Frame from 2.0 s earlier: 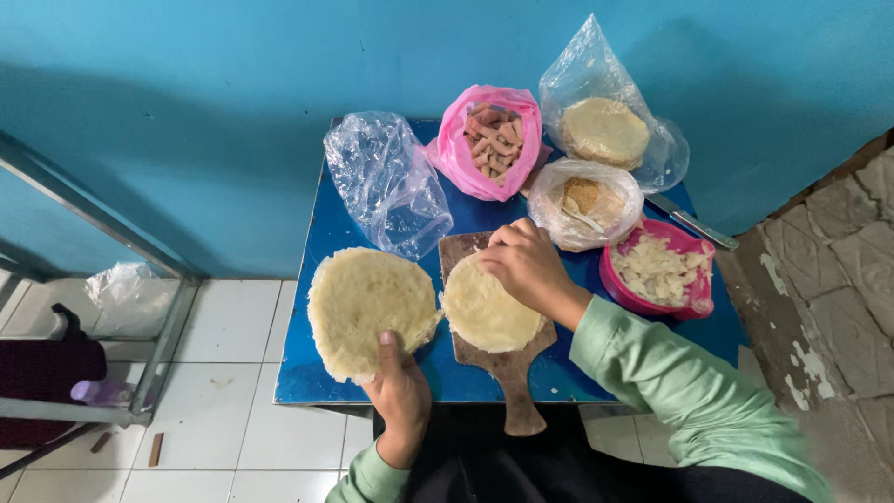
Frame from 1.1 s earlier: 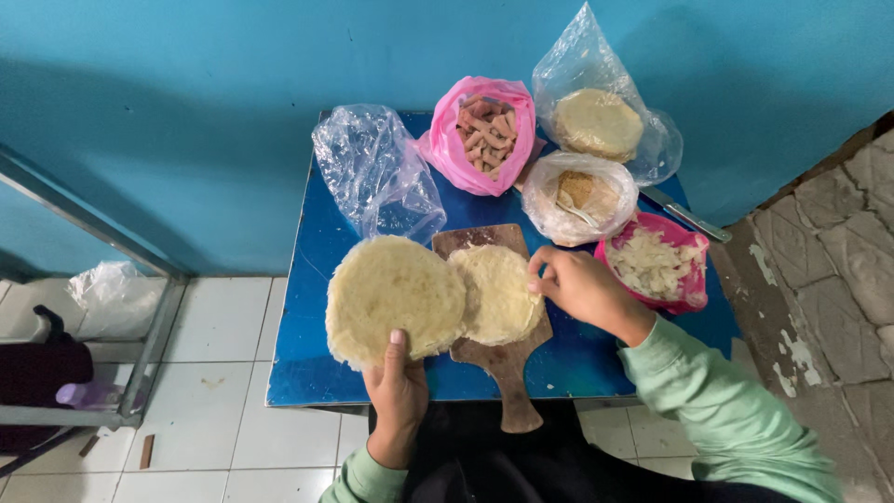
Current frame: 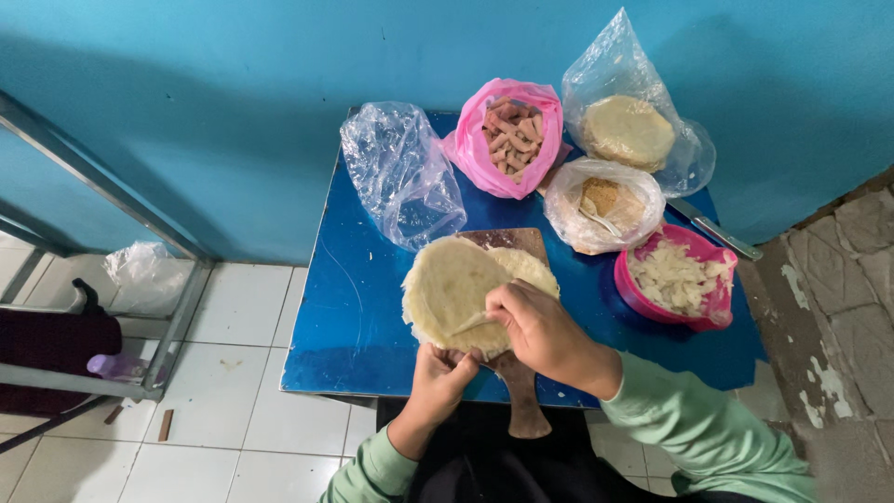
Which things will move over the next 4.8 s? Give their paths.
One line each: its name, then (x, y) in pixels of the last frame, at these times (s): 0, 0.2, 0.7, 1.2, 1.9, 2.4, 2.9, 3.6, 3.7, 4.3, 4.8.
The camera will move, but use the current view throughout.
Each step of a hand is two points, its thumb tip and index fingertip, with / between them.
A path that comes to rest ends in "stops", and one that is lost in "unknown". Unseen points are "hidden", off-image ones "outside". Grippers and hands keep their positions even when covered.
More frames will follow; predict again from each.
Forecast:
stack of round pastry wrappers: (458, 296) (473, 307) (486, 319) (420, 295) (394, 301) (397, 300) (401, 302) (403, 301) (405, 300) (431, 292) (444, 290)
thin round pastry wrapper: (461, 285) (473, 284) (501, 278) (547, 210) (504, 289) (503, 295) (509, 296) (509, 296) (510, 296) (529, 283) (529, 283)
left hand: (476, 356)/(477, 334) (479, 357)/(481, 329) (469, 357)/(479, 324) (419, 345)/(417, 320) (414, 339)/(411, 319) (418, 346)/(416, 318) (419, 350)/(417, 322) (420, 347)/(418, 319) (420, 348)/(419, 320) (440, 340)/(434, 312) (463, 348)/(458, 320)
right hand: (493, 314)/(495, 306) (499, 297)/(490, 281) (509, 261)/(507, 266) (551, 179)/(549, 180) (490, 337)/(489, 316) (497, 315)/(491, 260) (551, 288)/(556, 271) (540, 301)/(549, 272) (543, 300)/(551, 268) (533, 296)/(544, 257) (476, 343)/(473, 326)

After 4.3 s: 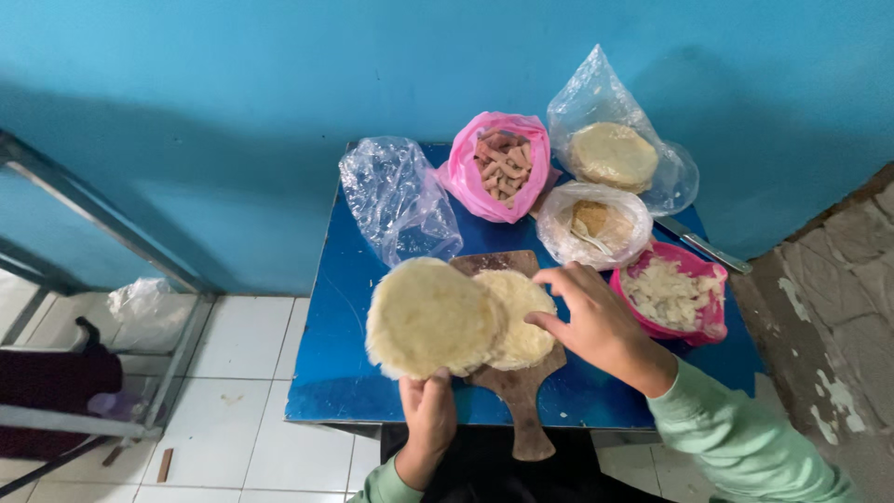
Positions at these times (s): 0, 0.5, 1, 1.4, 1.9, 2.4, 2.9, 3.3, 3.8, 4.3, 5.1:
stack of round pastry wrappers: (430, 319) (443, 316) (447, 315) (446, 315) (458, 322) (462, 325) (469, 345) (401, 331) (420, 238) (441, 253) (431, 243)
thin round pastry wrapper: hidden hidden hidden hidden (456, 304) (463, 311) (507, 284) (527, 230) (492, 317) (499, 319) (499, 321)
left hand: (441, 366)/(435, 339) (465, 374)/(458, 346) (465, 371)/(461, 347) (462, 368)/(455, 342) (467, 372)/(460, 340) (450, 351)/(466, 339) (437, 355)/(452, 335) (374, 365)/(383, 335) (390, 249)/(391, 225) (411, 254)/(422, 235) (394, 249)/(416, 233)
right hand: (530, 319)/(538, 280) (476, 368)/(472, 351) (478, 372)/(475, 354) (476, 368)/(469, 351) (486, 317)/(483, 308) (457, 382)/(458, 340) (525, 243)/(520, 251) (510, 270)/(506, 262) (491, 343)/(485, 330) (498, 363)/(492, 352) (491, 416)/(506, 388)

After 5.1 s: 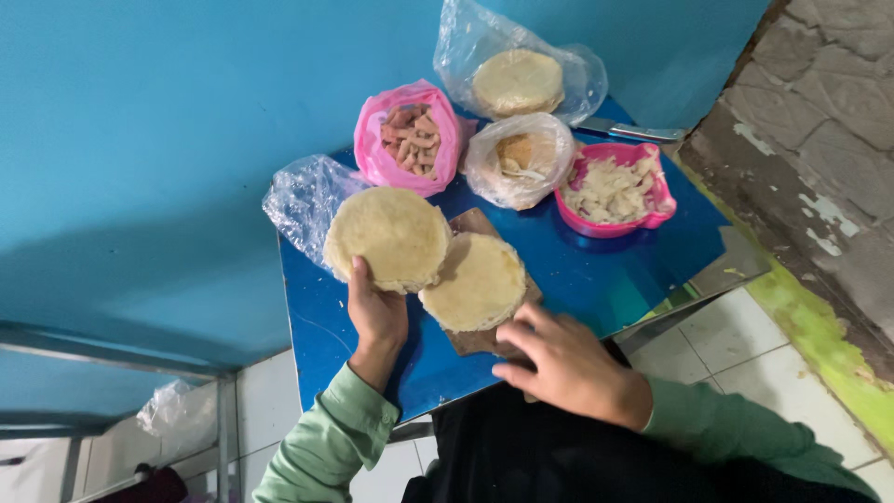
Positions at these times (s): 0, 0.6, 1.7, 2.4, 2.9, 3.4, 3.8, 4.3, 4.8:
stack of round pastry wrappers: (387, 239) (440, 240) (478, 252) (478, 252) (480, 258) (477, 261) (480, 262) (482, 286) (403, 246)
wooden paddle cutting board: (479, 298) (511, 300) stops
thin round pastry wrapper: (474, 282) (503, 285) (466, 284) stops
thin round pastry wrapper: hidden hidden hidden (475, 249) (482, 248) (477, 249) (482, 240) (538, 266) (589, 202)
left hand: (354, 261)/(370, 236) (408, 254)/(419, 234) (473, 307)/(475, 258) (482, 308)/(478, 251) (479, 300)/(479, 253) (477, 294)/(474, 259) (485, 291)/(482, 260) (468, 297)/(476, 268) (385, 269)/(381, 246)
right hand: (502, 370)/(505, 340) (529, 379)/(537, 363) (488, 304)/(488, 285) (486, 301)/(488, 293) (501, 279)/(502, 284) (496, 282)/(494, 269) (502, 261)/(507, 262) (571, 229)/(543, 232) (638, 151)/(620, 149)

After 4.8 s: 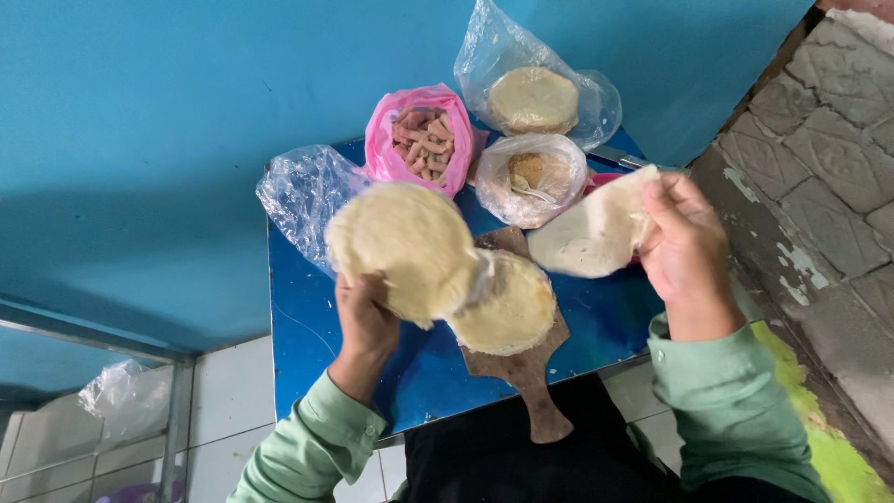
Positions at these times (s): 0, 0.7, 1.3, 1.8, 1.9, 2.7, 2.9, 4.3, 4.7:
stack of round pastry wrappers: (401, 250) (395, 242) (462, 261) (462, 261) (463, 261) (476, 267) stops
thin round pastry wrapper: (596, 231) (499, 298) (505, 306) stops
left hand: (379, 272)/(378, 247) (373, 271)/(367, 238) (434, 300)/(437, 250) (450, 315)/(453, 250) (449, 315)/(451, 255) (481, 319)/(470, 271) (471, 317)/(470, 270) (472, 319)/(463, 270) (467, 317)/(462, 271)
right hand: (651, 186)/(632, 182) (516, 332)/(490, 319) (494, 322)/(494, 310) (475, 323)/(479, 307) (479, 317)/(482, 306) (469, 304)/(471, 296) (476, 301)/(476, 299) stops

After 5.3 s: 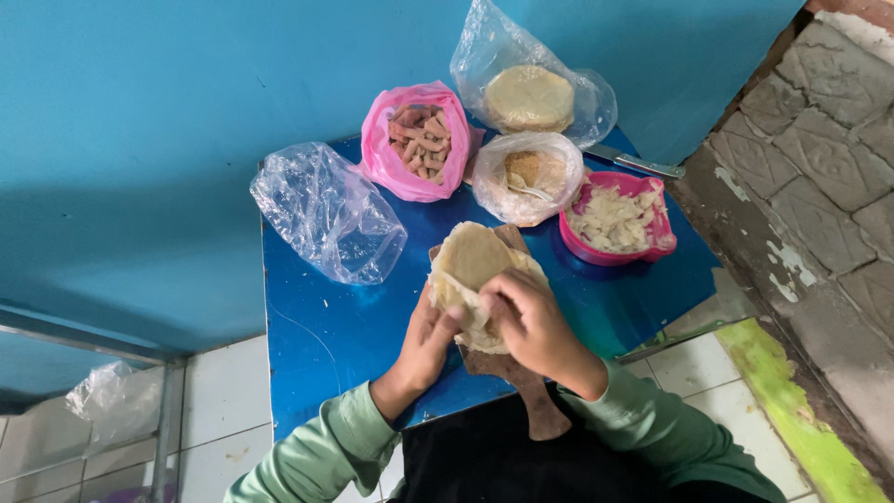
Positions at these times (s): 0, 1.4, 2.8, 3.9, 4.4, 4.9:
stack of round pastry wrappers: (472, 271) (438, 259) (391, 239) (416, 251) (446, 260) (456, 257)
thin round pastry wrapper: (475, 265) (571, 243) (495, 299) (496, 301) stops
left hand: (456, 312)/(454, 269) (409, 277)/(411, 252) (363, 255)/(364, 231) (382, 255)/(408, 239) (412, 268)/(448, 248) (447, 311)/(450, 252)
right hand: (487, 296)/(488, 297) (630, 223)/(589, 208) (531, 285)/(537, 277) (532, 328)/(527, 322) (522, 332)/(525, 318) (482, 317)/(484, 307)

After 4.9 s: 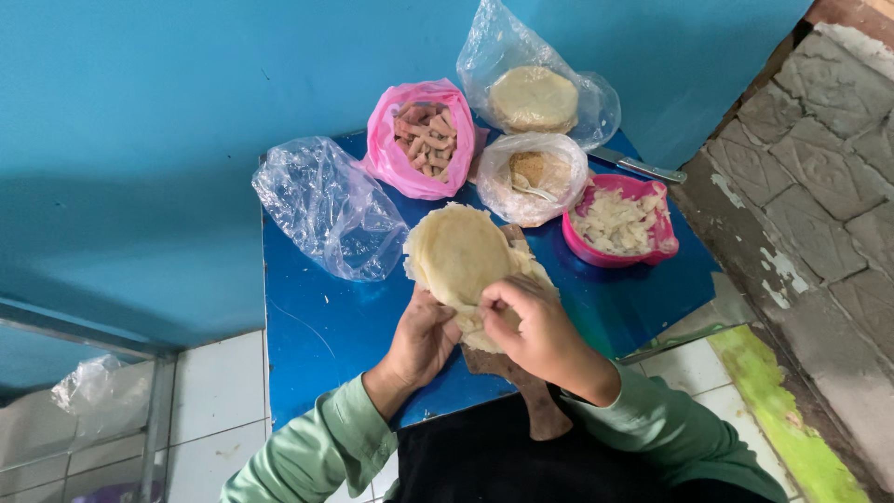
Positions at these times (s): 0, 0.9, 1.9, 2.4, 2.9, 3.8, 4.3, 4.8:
stack of round pastry wrappers: (458, 256) (474, 262) (475, 272) (451, 278) (390, 250) (398, 251) (402, 253) (419, 251)
thin round pastry wrapper: (462, 256) (480, 259) (489, 268) (528, 282) (581, 230) (501, 299) stops
left hand: (449, 309)/(452, 250) (465, 320)/(468, 263) (478, 324)/(471, 287) (433, 292)/(434, 257) (366, 272)/(368, 232) (373, 271)/(373, 233) (379, 271)/(377, 234) (393, 268)/(392, 229)
right hand: (484, 316)/(486, 306) (478, 316)/(480, 308) (474, 317)/(491, 277) (563, 260)/(534, 248) (598, 241)/(583, 224) (492, 344)/(480, 313) (484, 328)/(468, 295) (515, 306)/(509, 282)

